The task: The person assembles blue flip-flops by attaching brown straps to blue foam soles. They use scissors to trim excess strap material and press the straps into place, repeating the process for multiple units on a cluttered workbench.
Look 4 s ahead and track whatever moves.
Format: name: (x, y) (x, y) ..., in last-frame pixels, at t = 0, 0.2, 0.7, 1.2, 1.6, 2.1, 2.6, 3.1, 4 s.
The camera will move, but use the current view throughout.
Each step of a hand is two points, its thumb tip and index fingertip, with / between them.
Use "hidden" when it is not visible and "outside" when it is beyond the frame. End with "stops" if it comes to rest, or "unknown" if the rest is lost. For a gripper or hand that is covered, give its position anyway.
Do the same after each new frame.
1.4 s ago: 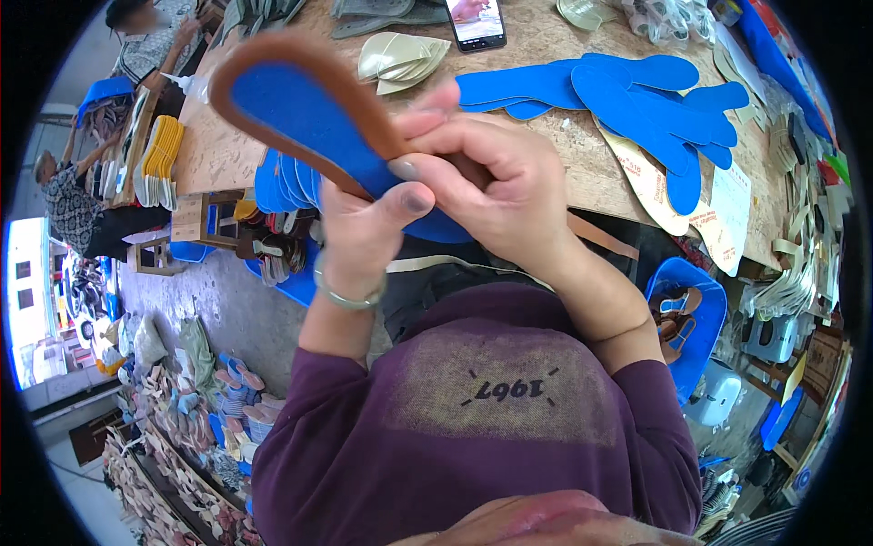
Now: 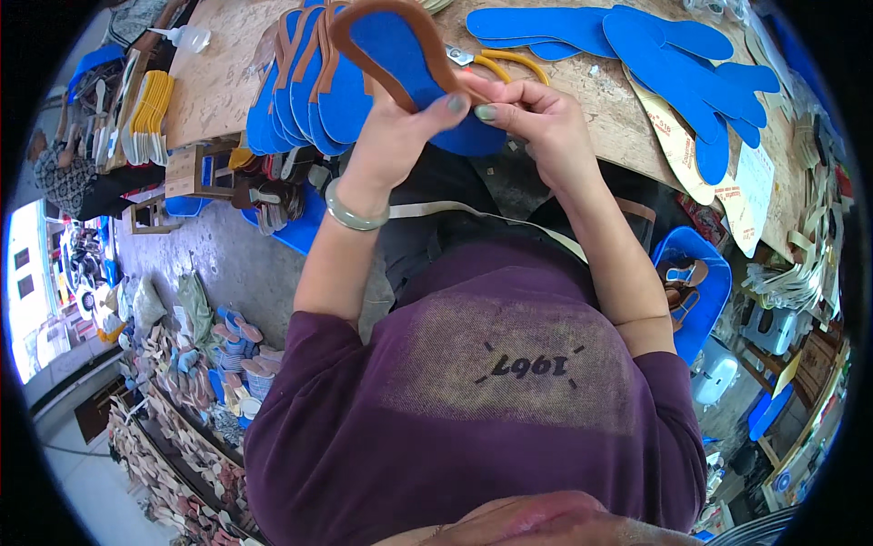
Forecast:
blue insole with brown edging: (416, 79) (417, 83) (425, 114) (424, 95) (511, 195) (410, 105) (452, 97) (330, 72) (320, 77)
orange and yellow scissors: (488, 63) (488, 63) (477, 70) (594, 136) (563, 224) (569, 147) (532, 73) stops
long brown strip: (535, 153) (538, 171) (541, 166) (538, 173) (610, 204) (529, 172) (529, 172) (637, 210) (506, 52)
left hand: (466, 98)/(470, 80) (456, 110)/(462, 88) (451, 121)/(463, 111) (472, 127)/(473, 108) (511, 162)/(505, 137) (450, 113)/(458, 104) (482, 113)/(489, 104) (337, 86)/(321, 46) outside
right hand: (487, 106)/(475, 99) (490, 112)/(474, 104) (491, 92)/(490, 47) (572, 206)/(580, 112) (544, 282)/(554, 204) (562, 172)/(560, 130) (498, 120)/(485, 117) (570, 191)/(571, 168) outside

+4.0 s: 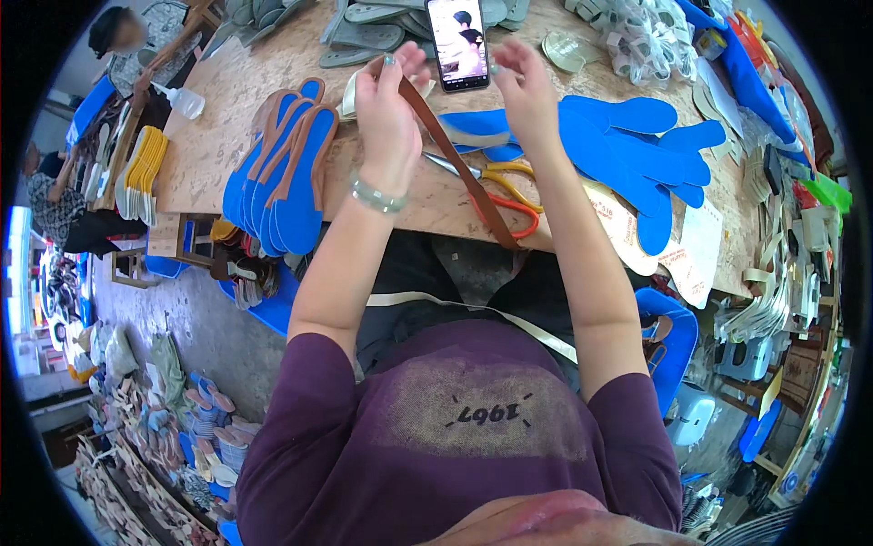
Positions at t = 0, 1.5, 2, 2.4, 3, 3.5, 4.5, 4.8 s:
blue insole: (611, 153) (611, 153) (611, 153) (611, 153) (605, 149) (499, 228) (566, 246) (528, 228)
long brown strip: (461, 167) (475, 157) (476, 159) (469, 150) (495, 186) (472, 168) (531, 244) (508, 189)
left hand: (399, 58)/(401, 55) (432, 45)/(427, 43) (437, 43)/(432, 42) (424, 54)/(428, 47) (491, 218)/(490, 178) (478, 208)/(494, 185) (548, 249)/(545, 192) (540, 256)/(540, 218)
right hand: (498, 70)/(504, 50) (487, 57)/(503, 20) (487, 58)/(503, 20) (542, 87)/(556, 43) (610, 168)/(615, 141) (528, 249)/(528, 224) (635, 175)/(593, 176) (628, 197)/(597, 196)

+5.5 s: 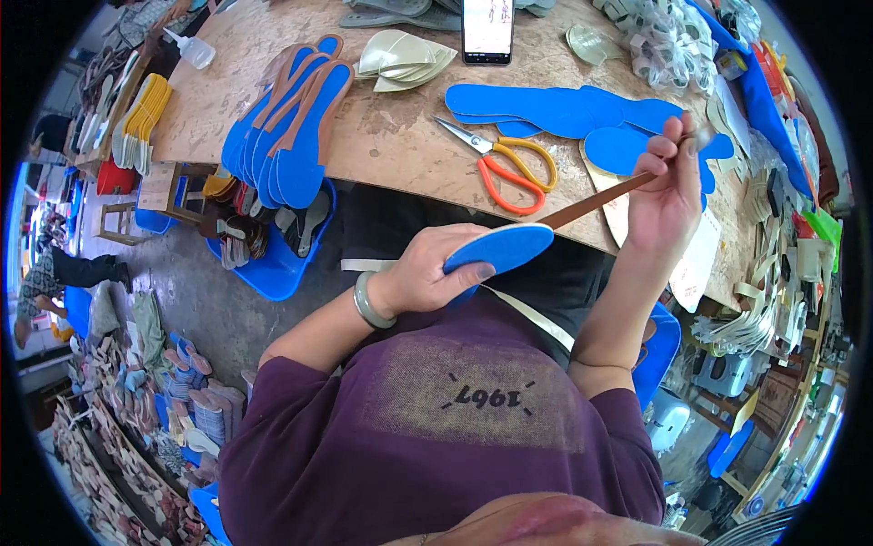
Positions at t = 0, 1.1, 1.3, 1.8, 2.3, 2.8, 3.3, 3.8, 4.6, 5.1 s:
blue insole: (494, 251) (510, 168) (513, 168) (513, 169) (499, 169) (458, 173) (443, 182) (468, 192) (416, 133) (420, 121)
long brown strip: (600, 199) (525, 181) (526, 181) (522, 184) (515, 201) (489, 184) (480, 190) (477, 219) (457, 160) (471, 158)
left hand: (493, 274)/(502, 245) (479, 139)/(490, 127) (479, 143)/(491, 128) (480, 156)/(493, 138) (495, 171)/(516, 141) (451, 158)/(479, 131) (454, 166)/(480, 144) (483, 166)/(500, 170) (430, 119)/(453, 96) (436, 116)/(448, 108)
right hand: (698, 149)/(684, 115) (534, 154)/(528, 143) (536, 156)/(528, 146) (531, 164)/(524, 162) (508, 172)/(500, 164) (496, 194)/(491, 180) (471, 213)/(474, 203) (491, 173)/(492, 195) (488, 183)/(485, 169) (495, 163)/(488, 153)

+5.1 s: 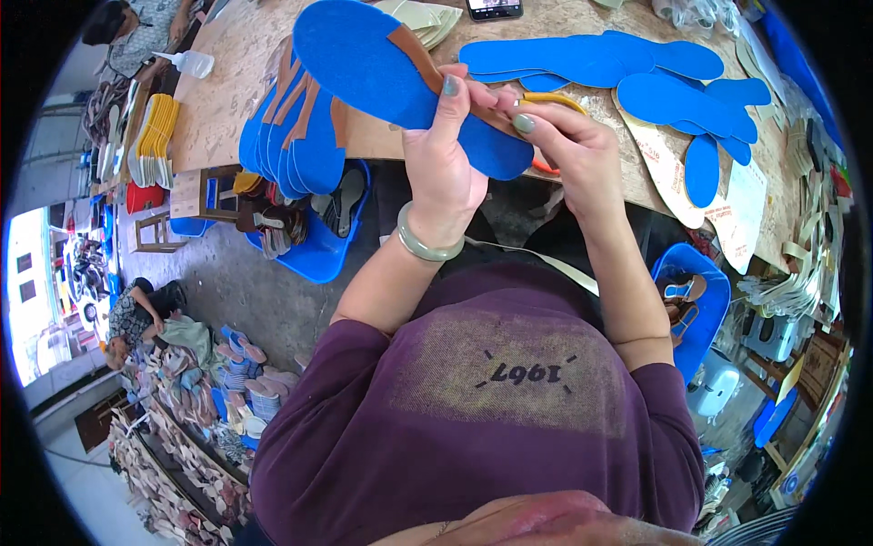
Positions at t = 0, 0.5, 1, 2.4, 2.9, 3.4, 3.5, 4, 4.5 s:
blue insole: (409, 93) (401, 121) (523, 139) (486, 141) (488, 156) (463, 153) (460, 151) (446, 132) (431, 131)
long brown strip: (494, 120) (496, 144) (573, 180) (518, 124) (511, 131) (491, 140) (487, 138) (507, 132) (497, 139)
left hand: (444, 80)/(458, 70) (487, 161)/(497, 156) (511, 156)/(525, 135) (451, 61)/(492, 71) (488, 92)/(468, 57) (440, 88)/(425, 49) (442, 87)/(429, 45) (470, 107)/(486, 104) (470, 117)/(480, 107)
right hand: (521, 123)/(512, 112) (535, 161)/(536, 152) (549, 116)/(530, 104) (523, 126)/(517, 108) (504, 136)/(500, 119) (507, 150)/(503, 143) (503, 147)/(500, 139) (521, 131)/(513, 121) (505, 151)/(502, 139)

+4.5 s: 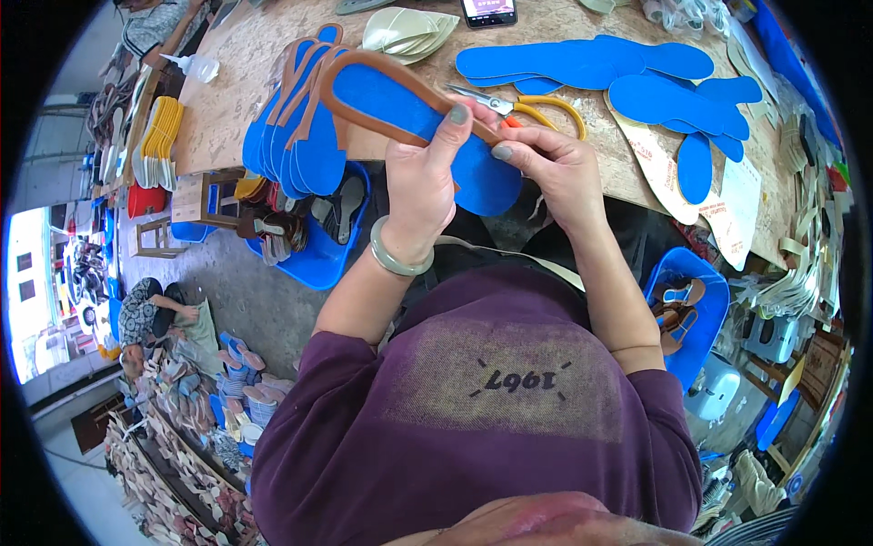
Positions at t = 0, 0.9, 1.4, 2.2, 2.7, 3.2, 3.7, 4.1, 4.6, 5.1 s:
blue insole: (430, 128) (463, 119) (350, 108) (417, 74) (426, 115) (442, 112) (419, 95) (450, 109) (337, 93) (316, 101)
orange and yellow scissors: (518, 115) (518, 115) (518, 115) (532, 135) (535, 188) (515, 160) (545, 128) (570, 130) stops
long brown strip: (494, 139) (533, 126) (565, 160) (604, 84) (610, 85) (612, 86) (611, 86) (611, 86) (612, 89) (649, 96)
left hand: (466, 113)/(476, 105) (501, 126)/(507, 111) (382, 128)/(381, 113) (444, 59)/(458, 58) (477, 98)/(471, 80) (466, 113)/(462, 97) (459, 96)/(474, 93) (485, 105)/(500, 104) (360, 79)/(317, 38) (329, 102)/(302, 59)
right hand: (501, 149)/(498, 138) (545, 115)/(532, 92) (696, 203)/(692, 179) (561, 172)/(547, 124) (529, 255)/(523, 175) (498, 194)/(510, 160) (538, 120)/(532, 111) (504, 123)/(488, 128) (489, 107)/(486, 96) (537, 68)/(527, 58)

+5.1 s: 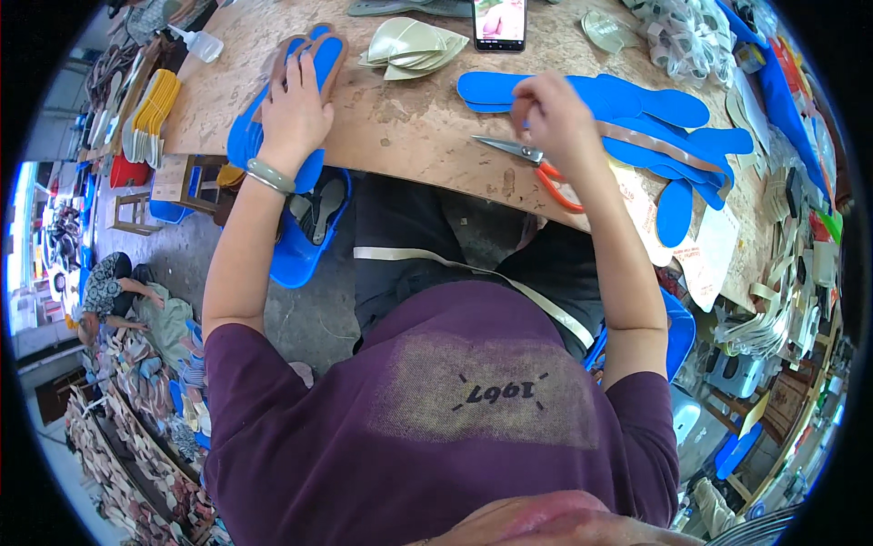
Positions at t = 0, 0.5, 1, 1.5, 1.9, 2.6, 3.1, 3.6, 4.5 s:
blue insole: (525, 89) (525, 89) (560, 97) (529, 84) (513, 175) (577, 185) (585, 171) (598, 169) (633, 205)
long brown strip: (641, 141) (688, 203) (638, 229) (639, 229) (658, 248) (694, 262) (602, 198) (597, 200) (705, 286)
left hand: (326, 104)/(306, 57) (500, 104)/(501, 70) (510, 96)/(508, 80) (487, 80)/(489, 70) (474, 130)/(490, 119) (527, 118)/(548, 113) (560, 120)/(571, 120) (569, 131)/(575, 119) (544, 113)/(558, 111)
right hand: (536, 100)/(528, 89) (603, 111)/(595, 81) (507, 148)/(509, 139) (578, 116)/(576, 114) (531, 155)/(531, 144) (616, 168)/(612, 150) (617, 168)/(609, 157) (612, 165)/(607, 152) (616, 169)/(617, 162)

